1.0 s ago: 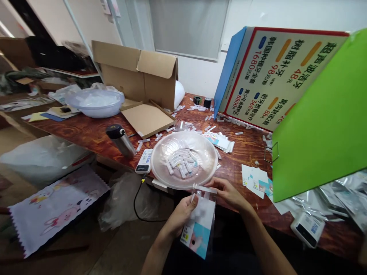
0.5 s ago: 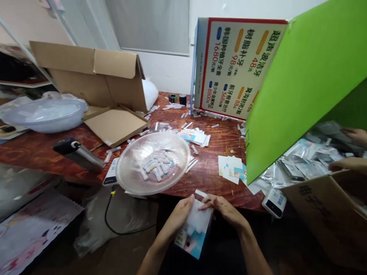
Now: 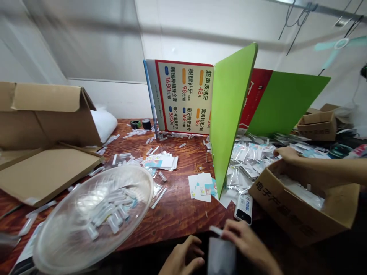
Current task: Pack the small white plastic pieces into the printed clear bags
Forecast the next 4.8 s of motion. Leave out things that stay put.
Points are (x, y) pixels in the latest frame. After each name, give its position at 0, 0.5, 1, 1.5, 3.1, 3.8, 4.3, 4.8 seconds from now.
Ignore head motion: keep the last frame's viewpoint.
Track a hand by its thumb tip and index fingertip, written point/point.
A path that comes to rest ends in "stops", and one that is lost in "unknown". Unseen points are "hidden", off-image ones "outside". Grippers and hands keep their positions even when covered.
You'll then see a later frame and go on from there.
printed clear bag: (221, 254) (233, 186) hidden hidden hidden hidden hidden hidden
printed clear bag: hidden hidden hidden (180, 159) (149, 264) (161, 250) (150, 250) (139, 251)
left hand: (202, 258)/(201, 248) (177, 242)/(180, 248) (158, 240)/(161, 244) (146, 248)/(153, 251) (145, 241)/(153, 258) (153, 236)/(159, 250) unknown
right hand: (221, 230)/(226, 241) (234, 180)/(232, 181) (174, 165)/(178, 167) (183, 154)/(182, 152) (158, 237)/(163, 230) (159, 215)/(160, 219) (136, 165)/(131, 161) (154, 167)/(152, 165)

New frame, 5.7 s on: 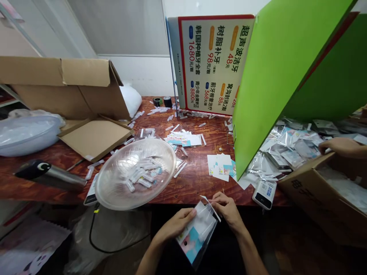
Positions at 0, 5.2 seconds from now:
right hand: (209, 204)/(208, 205) (164, 133)/(163, 131)

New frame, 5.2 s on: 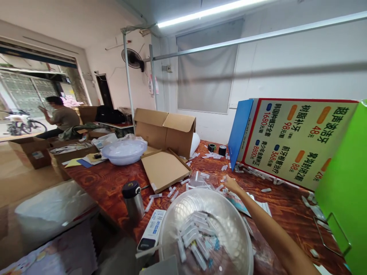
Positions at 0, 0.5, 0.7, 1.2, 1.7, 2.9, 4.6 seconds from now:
few small white plastic pieces: hidden (220, 182) (235, 187) outside outside outside hidden
right hand: (223, 185)/(223, 182) (218, 186)/(220, 184) (235, 193)/(233, 186) outside/(290, 271) outside outside (205, 260)/(195, 245)

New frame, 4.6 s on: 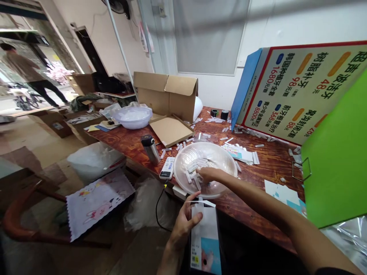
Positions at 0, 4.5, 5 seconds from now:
clear plastic bowl of white pieces: (205, 169) (209, 151) (247, 166)
left hand: (202, 214)/(200, 193) (189, 164)/(190, 164) (181, 152)/(178, 153)
right hand: (203, 180)/(196, 174) (239, 181)/(241, 183) (269, 201)/(272, 202)

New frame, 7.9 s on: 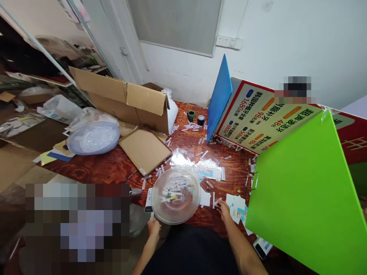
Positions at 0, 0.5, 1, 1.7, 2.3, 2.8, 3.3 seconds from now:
printed clear bag: (205, 199) (205, 199) (205, 199) (214, 206) (212, 198) (209, 215) (218, 237)
handful of small white plastic pieces: hidden (164, 216) (179, 203) (203, 193) (203, 185) (214, 195) (220, 196)

